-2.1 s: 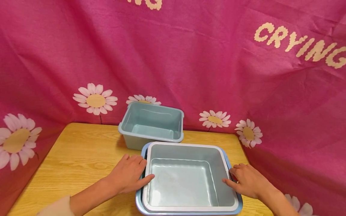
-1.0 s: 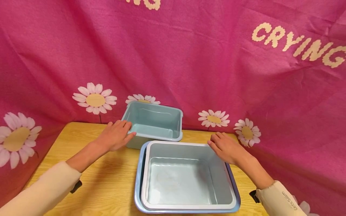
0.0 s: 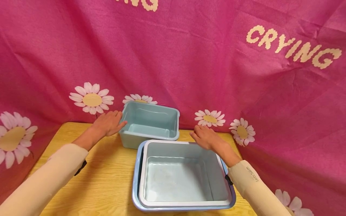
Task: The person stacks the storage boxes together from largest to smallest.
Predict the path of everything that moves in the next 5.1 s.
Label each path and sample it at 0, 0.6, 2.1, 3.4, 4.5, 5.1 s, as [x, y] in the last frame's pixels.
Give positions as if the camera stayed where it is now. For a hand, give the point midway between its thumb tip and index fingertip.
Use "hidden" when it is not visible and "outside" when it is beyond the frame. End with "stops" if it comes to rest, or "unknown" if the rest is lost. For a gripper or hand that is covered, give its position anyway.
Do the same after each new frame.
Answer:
small light teal storage box: [149, 123] [149, 123] [148, 124] [148, 122] [153, 116] [157, 112]
left hand: [127, 121] [122, 118] [123, 125] [124, 120] [125, 117] [127, 113]
right hand: [194, 134] [186, 130] [180, 130] [181, 128] [188, 124] [195, 123]

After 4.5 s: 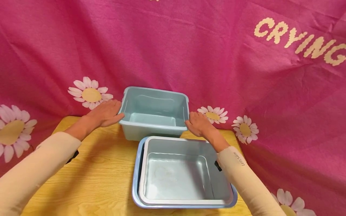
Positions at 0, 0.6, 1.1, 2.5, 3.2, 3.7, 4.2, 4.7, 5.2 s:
small light teal storage box: [155, 112] [159, 108] [164, 105] [181, 102] [190, 115] [194, 122] [195, 133] [198, 141] [197, 146]
left hand: [126, 113] [128, 109] [128, 106] [138, 105] [141, 120] [145, 128] [143, 141] [147, 148] [146, 152]
right hand: [191, 121] [197, 120] [203, 118] [228, 117] [240, 130] [245, 139] [249, 151] [252, 160] [249, 163]

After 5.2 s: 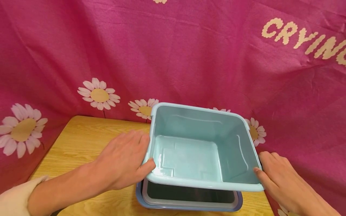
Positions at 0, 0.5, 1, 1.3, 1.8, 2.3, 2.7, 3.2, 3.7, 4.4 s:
small light teal storage box: [202, 147] [199, 151] [199, 154] [198, 157] [195, 159] [193, 160] [193, 162] [192, 163] [192, 164] [194, 166]
left hand: [151, 151] [151, 155] [151, 158] [152, 160] [152, 162] [153, 163] [153, 165] [151, 167] [151, 168] [155, 169]
right hand: [256, 166] [253, 168] [250, 171] [246, 172] [241, 174] [239, 173] [238, 175] [236, 176] [236, 177] [234, 179]

